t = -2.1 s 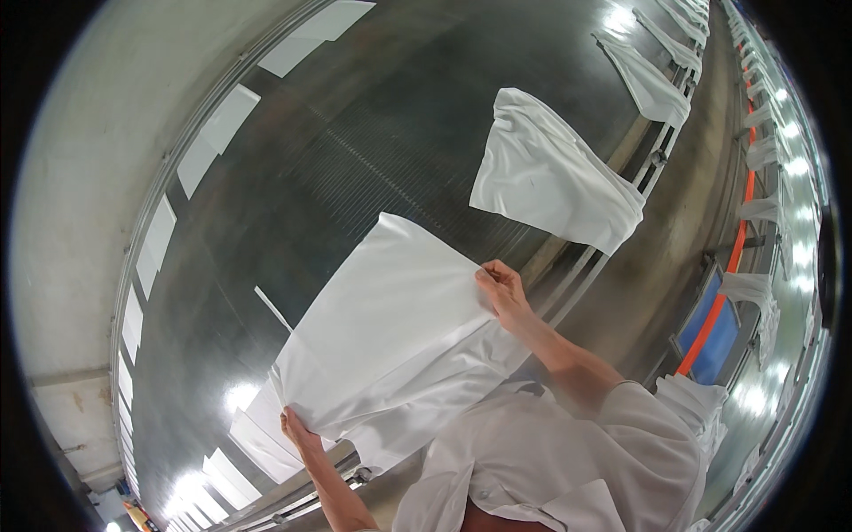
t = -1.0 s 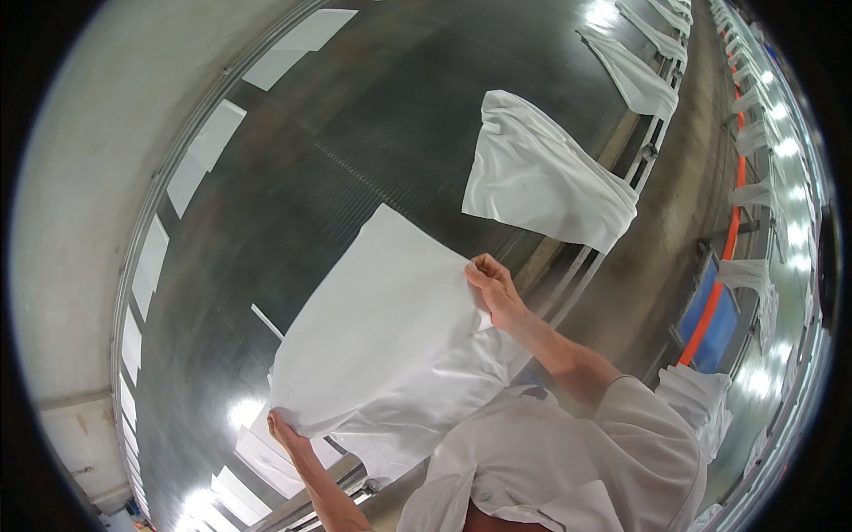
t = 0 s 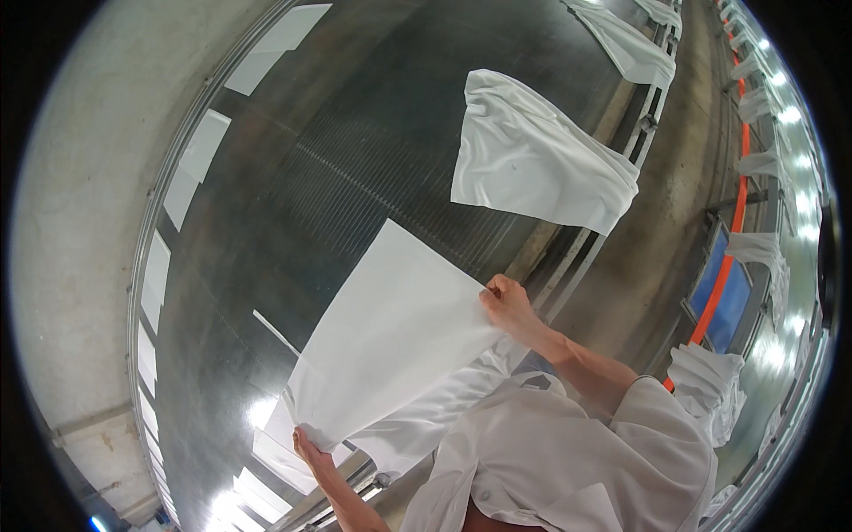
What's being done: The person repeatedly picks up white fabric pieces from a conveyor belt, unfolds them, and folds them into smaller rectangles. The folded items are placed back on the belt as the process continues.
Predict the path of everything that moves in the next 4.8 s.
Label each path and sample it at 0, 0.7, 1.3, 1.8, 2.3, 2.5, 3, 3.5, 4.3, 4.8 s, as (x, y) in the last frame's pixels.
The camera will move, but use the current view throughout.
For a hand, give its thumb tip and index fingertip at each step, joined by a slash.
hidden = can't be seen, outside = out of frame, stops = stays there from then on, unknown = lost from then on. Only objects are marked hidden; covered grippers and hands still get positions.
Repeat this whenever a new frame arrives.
left hand: (298, 426)/(300, 424) (301, 428)/(303, 425) (304, 430)/(305, 427) (308, 432)/(310, 430) (310, 430)/(313, 431) (307, 428)/(311, 429) (304, 428)/(309, 429) (342, 400)/(316, 390) (416, 285)/(385, 256) (413, 271)/(383, 244)

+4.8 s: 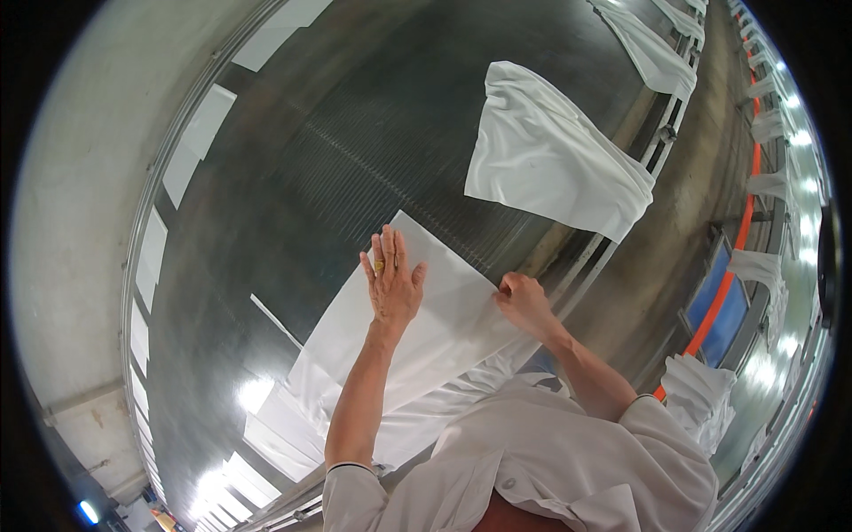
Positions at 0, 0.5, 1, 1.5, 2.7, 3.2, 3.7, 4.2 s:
white fabric piece: (410, 343) (411, 345) (405, 342) (411, 342) (394, 369) (388, 355) (375, 351) (371, 362)
left hand: (419, 263)/(390, 233) (426, 252)/(397, 222) (482, 303)/(464, 264) (425, 380)/(407, 366) (362, 452)/(354, 445) (371, 440)/(359, 441) (388, 417)/(391, 418) (351, 436)/(348, 434)
right hand: (500, 295)/(505, 295) (506, 289)/(512, 286) (503, 288)/(512, 284) (552, 332)/(558, 328) (482, 341)/(474, 327) (487, 330)/(503, 315) (384, 402)/(378, 395) (284, 380)/(285, 384)

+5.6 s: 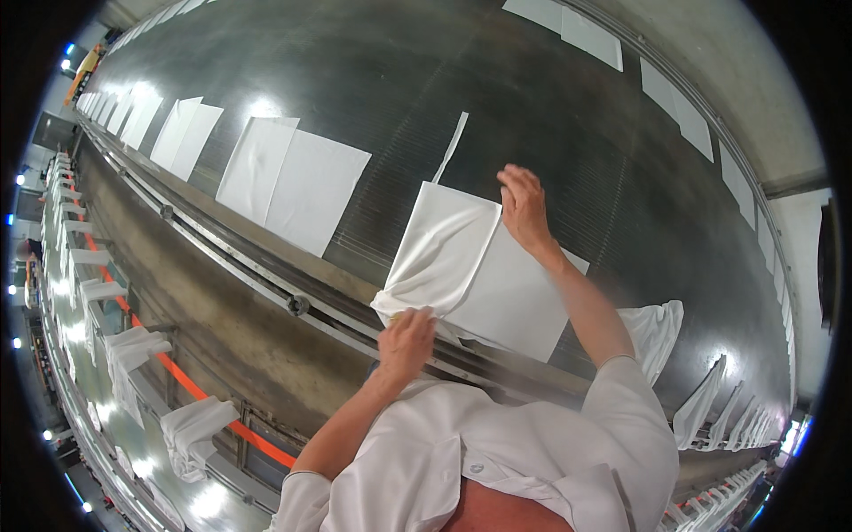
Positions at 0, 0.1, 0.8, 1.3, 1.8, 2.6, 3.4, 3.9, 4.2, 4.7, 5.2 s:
left hand: (432, 323)/(431, 311) (414, 325)/(411, 312) (371, 313)/(372, 298) (383, 318)/(395, 306) (397, 310)/(397, 308) (433, 337)/(437, 329) (466, 323)/(453, 325) (422, 322)/(417, 323) (448, 336)/(443, 334) (453, 340)/(450, 340) (472, 341)/(468, 340)
right hand: (504, 193)/(501, 180) (497, 186)/(505, 162) (415, 335)/(405, 322) (490, 335)/(481, 335) (436, 332)/(438, 333) (452, 359)/(458, 340) (490, 211)/(494, 204) (495, 222)/(497, 238) (484, 232)/(487, 243) (479, 227)/(474, 236) (495, 198)/(492, 198)

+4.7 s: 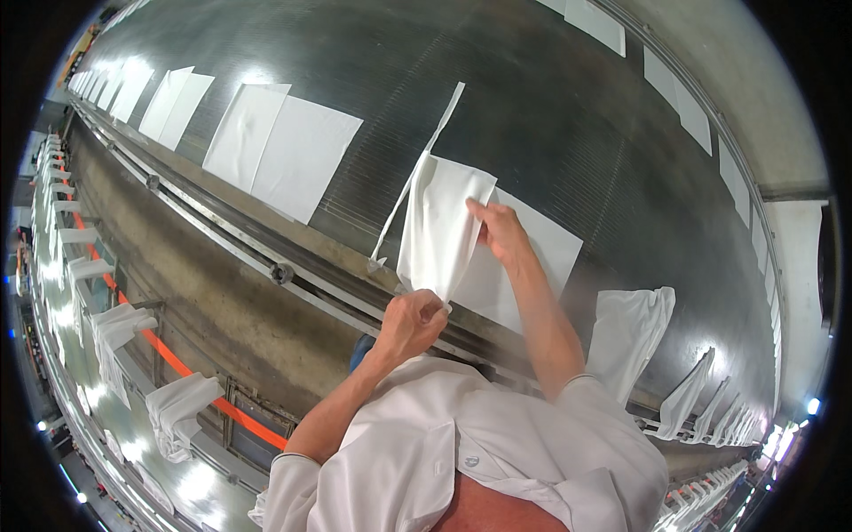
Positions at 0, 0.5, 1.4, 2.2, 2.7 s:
left hand: (441, 313)/(437, 313) (460, 315)/(456, 313) (487, 310)/(481, 309) (400, 278)/(393, 275) (386, 276)/(383, 270)
right hand: (471, 198)/(466, 208) (489, 169)/(486, 168) (514, 176)/(518, 178) (499, 320)/(492, 324) (485, 317)/(481, 316)

